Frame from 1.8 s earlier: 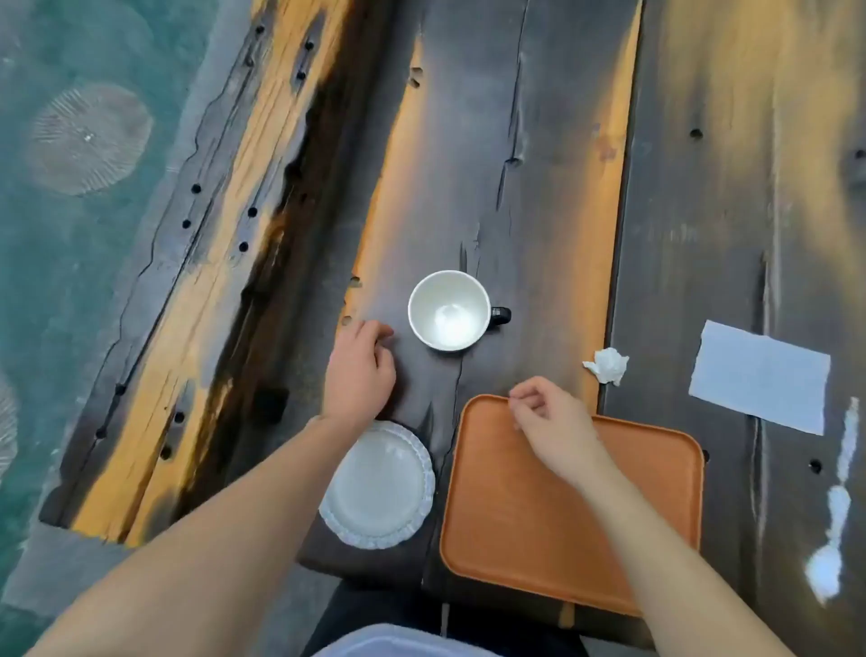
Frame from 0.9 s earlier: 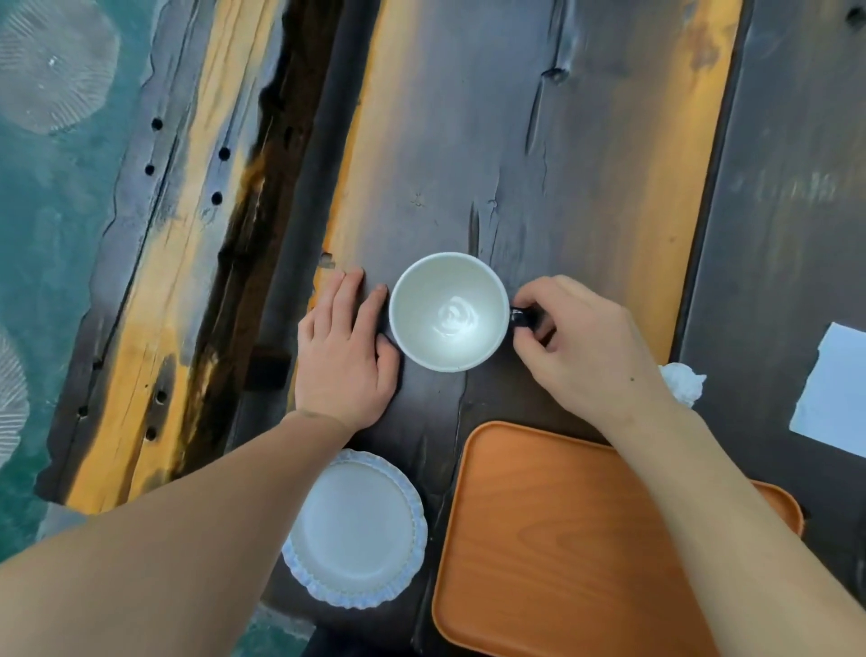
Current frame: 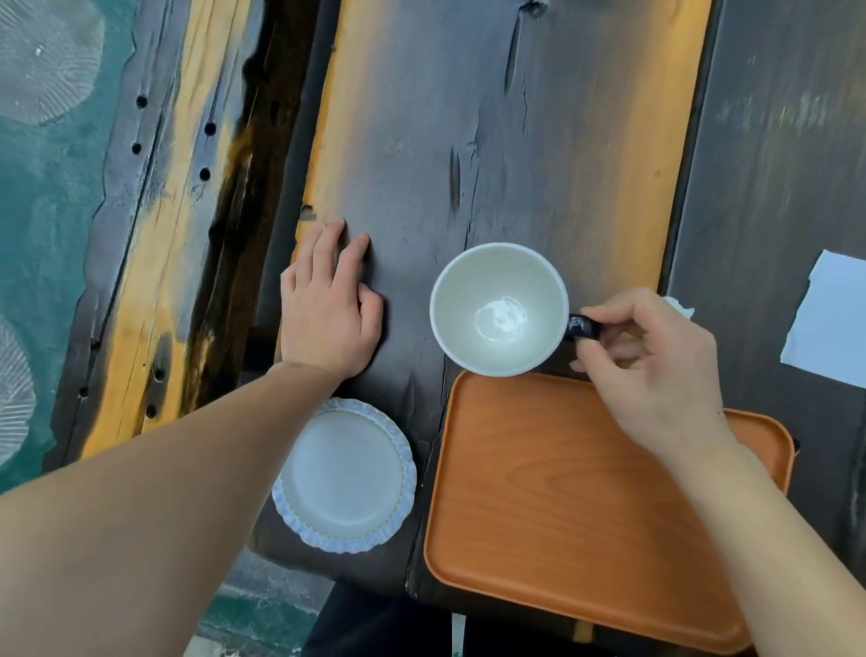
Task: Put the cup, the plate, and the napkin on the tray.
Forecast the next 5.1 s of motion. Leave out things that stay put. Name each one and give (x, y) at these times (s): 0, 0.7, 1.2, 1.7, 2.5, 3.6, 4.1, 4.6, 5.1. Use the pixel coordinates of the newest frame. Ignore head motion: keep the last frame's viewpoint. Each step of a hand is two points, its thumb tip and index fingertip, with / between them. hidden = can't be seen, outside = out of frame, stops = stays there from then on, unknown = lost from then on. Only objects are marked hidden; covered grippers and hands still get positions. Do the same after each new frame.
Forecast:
black and white cup: (499, 309) (502, 418) (494, 416) (501, 423) stops
white plate with blue rim: (344, 475) (344, 475) (344, 475) (344, 475) (343, 471) (514, 530) (511, 521) (512, 538) (514, 533)
left hand: (362, 286)/(356, 239) (360, 286)/(356, 240) (360, 286)/(356, 238) (361, 287)/(356, 243) (362, 287)/(360, 244) (367, 331)/(353, 277) (368, 332)/(353, 280) (463, 271)/(461, 235) (587, 240)/(605, 197)
right hand: (581, 342)/(586, 322) (578, 442)/(577, 425) (568, 439)/(568, 411) (524, 509)/(572, 477) (391, 480)/(409, 458) (587, 531)/(582, 518) (577, 525)/(590, 504) (575, 527)/(578, 521) (654, 342)/(694, 299)

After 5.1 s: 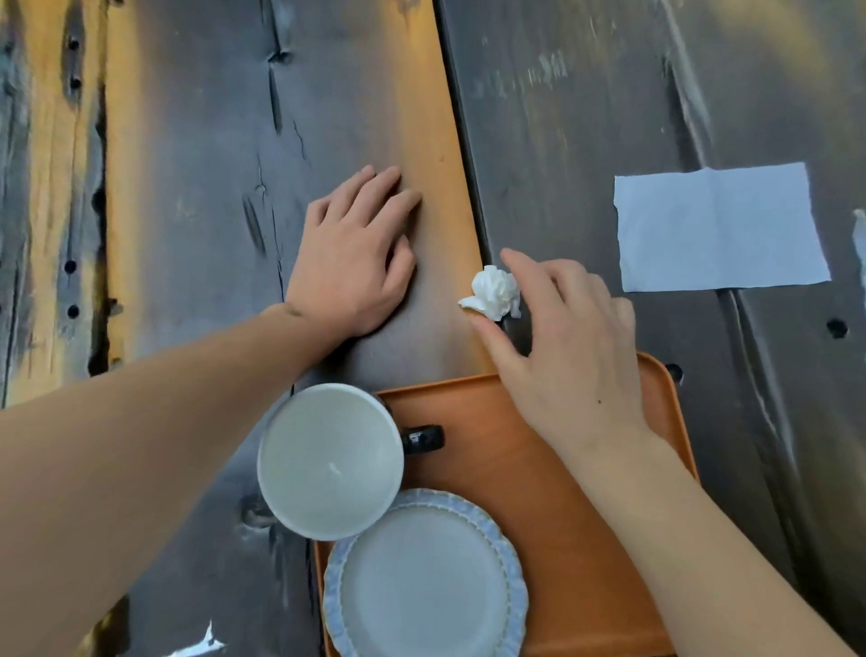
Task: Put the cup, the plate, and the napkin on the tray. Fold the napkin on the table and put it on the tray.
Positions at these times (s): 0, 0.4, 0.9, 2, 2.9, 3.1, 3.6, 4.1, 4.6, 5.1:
crumpled white napkin ball: (492, 293) (506, 274) (497, 286) (479, 426) stops
left hand: (400, 241)/(407, 197) (401, 243)/(407, 197) (395, 248)/(403, 202) (398, 244)/(406, 196) outside outside outside outside outside (780, 283)/(736, 276)
right hand: (483, 315)/(507, 259) (496, 267)/(492, 272) (494, 275)/(502, 302) (466, 453)/(472, 417) outside outside outside outside outside outside

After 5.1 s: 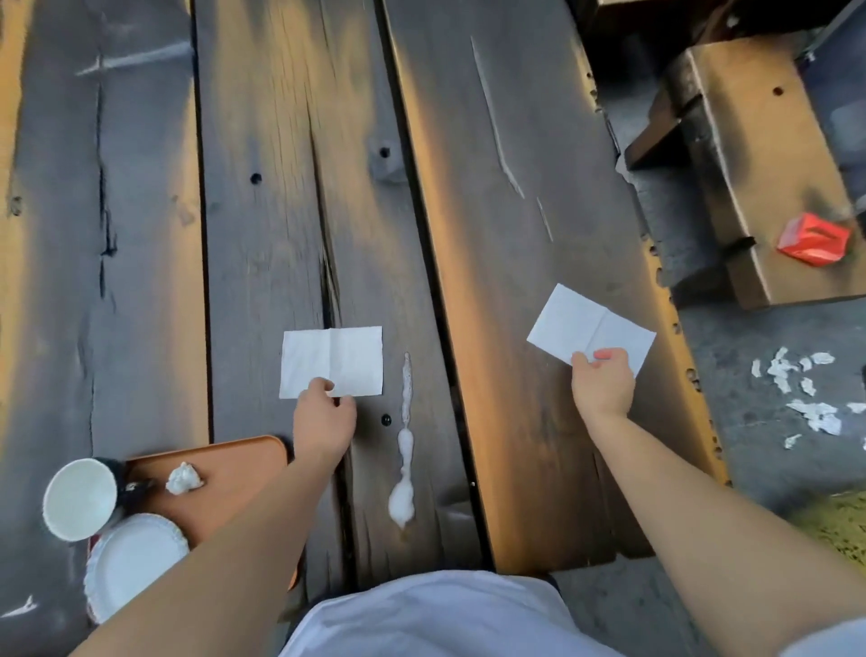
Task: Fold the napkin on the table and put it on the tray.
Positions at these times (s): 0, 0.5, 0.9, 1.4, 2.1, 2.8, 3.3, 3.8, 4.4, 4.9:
white paper napkin: (333, 360) (336, 364) (334, 362) (353, 411) (299, 533) (236, 558) (257, 528) (261, 524) (269, 519) (258, 525)
white paper napkin: (591, 332) (597, 329) (597, 331) (550, 377) (448, 502) (312, 578) (301, 566) (282, 543) (271, 533) (228, 530)
left hand: (341, 400)/(333, 392) (332, 356)/(322, 362) (320, 363)/(323, 367) (334, 410)/(328, 397) (279, 530)/(285, 546) (210, 565)/(220, 573) (209, 536)/(211, 552) (219, 503)/(209, 488) (256, 549)/(250, 486) (240, 396)/(240, 367)
right hand: (580, 354)/(595, 354) (590, 336)/(604, 344) (592, 342)/(596, 349) (568, 383)/(567, 378) (468, 513)/(464, 526) (317, 586)/(316, 591) (310, 570)/(304, 579) (290, 544)/(285, 549) (275, 535)/(270, 538) (241, 528)/(239, 528)

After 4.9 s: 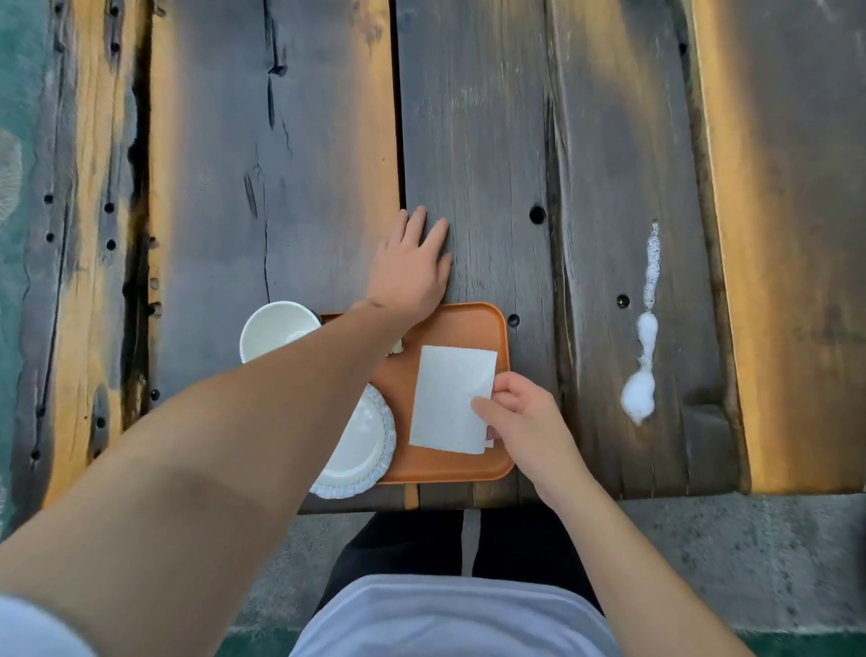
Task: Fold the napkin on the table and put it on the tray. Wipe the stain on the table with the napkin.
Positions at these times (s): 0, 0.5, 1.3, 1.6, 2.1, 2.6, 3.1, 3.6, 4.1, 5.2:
white paper napkin: (453, 398) (465, 402) (469, 402) (464, 406) (458, 412) (622, 357) (664, 225) (645, 261) (649, 358) (653, 445)
left hand: (444, 254)/(437, 223) (444, 254)/(439, 217) (437, 262)/(436, 222) (437, 262)/(436, 221) (438, 263)/(438, 222) (511, 249)/(511, 212) (547, 206)/(544, 166) stops
right hand: (477, 395)/(473, 396) (489, 396)/(496, 418) (489, 368)/(495, 348) (482, 370)/(503, 368) (483, 395)/(484, 378) (649, 340)/(652, 345) (668, 263)/(660, 242) (662, 289)/(640, 265) (666, 375)/(639, 362) (682, 453)/(638, 449)

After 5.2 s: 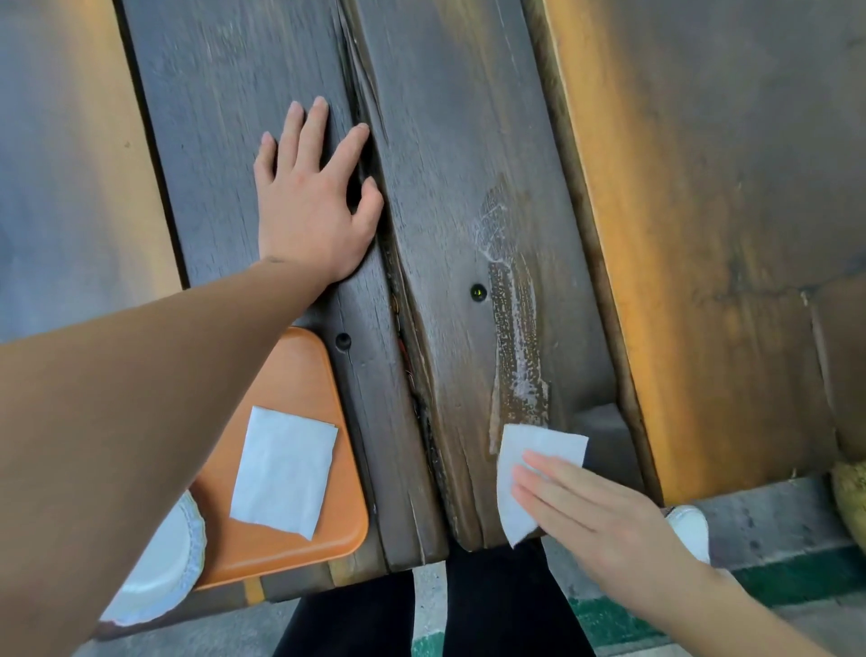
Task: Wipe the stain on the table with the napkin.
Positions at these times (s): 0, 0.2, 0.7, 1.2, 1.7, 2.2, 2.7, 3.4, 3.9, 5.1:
white paper napkin: (536, 474) (521, 422) (490, 277) (521, 380) (450, 303) (557, 349) (561, 476) (549, 431) (478, 154) (531, 256)
right hand: (563, 487)/(524, 477) (551, 433)/(512, 422) (520, 327)/(469, 307) (559, 400)/(514, 388) (493, 347)/(445, 325) (601, 388)/(551, 362) (613, 504)/(553, 475) (608, 461)/(541, 441) (505, 212)/(469, 144) (551, 275)/(555, 269)

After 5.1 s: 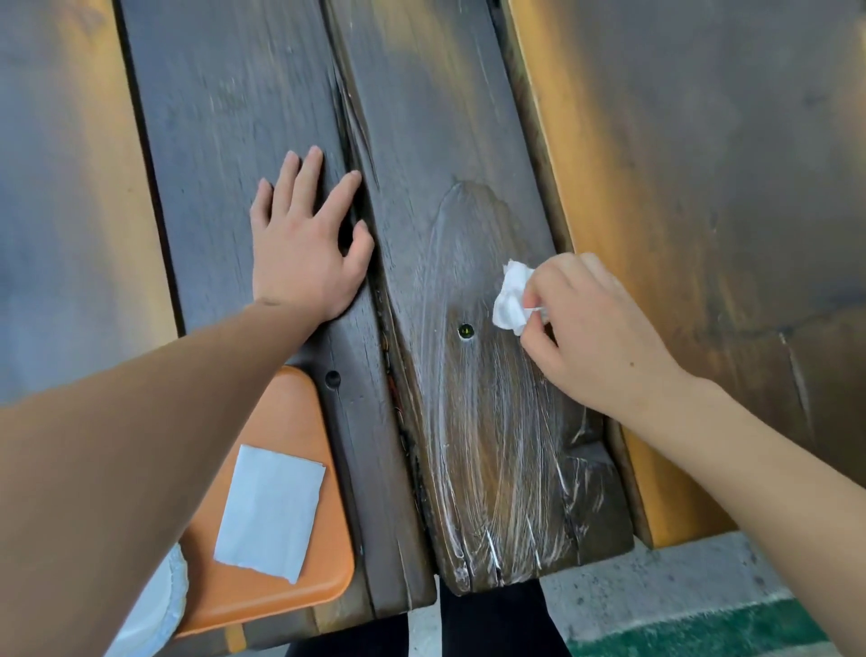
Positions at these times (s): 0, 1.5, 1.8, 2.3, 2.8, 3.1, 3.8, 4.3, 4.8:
white paper napkin: (516, 298) (420, 206) (426, 358) (476, 562) (466, 217) (477, 423) (533, 309) (519, 327) (512, 345)
right hand: (535, 317)/(539, 310) (452, 205)/(429, 200) (472, 364)/(436, 353) (509, 556)/(484, 562) (502, 216)/(480, 212) (528, 420)/(487, 405) (535, 315)/(545, 302) (553, 336)/(530, 316) (544, 350)/(519, 332)

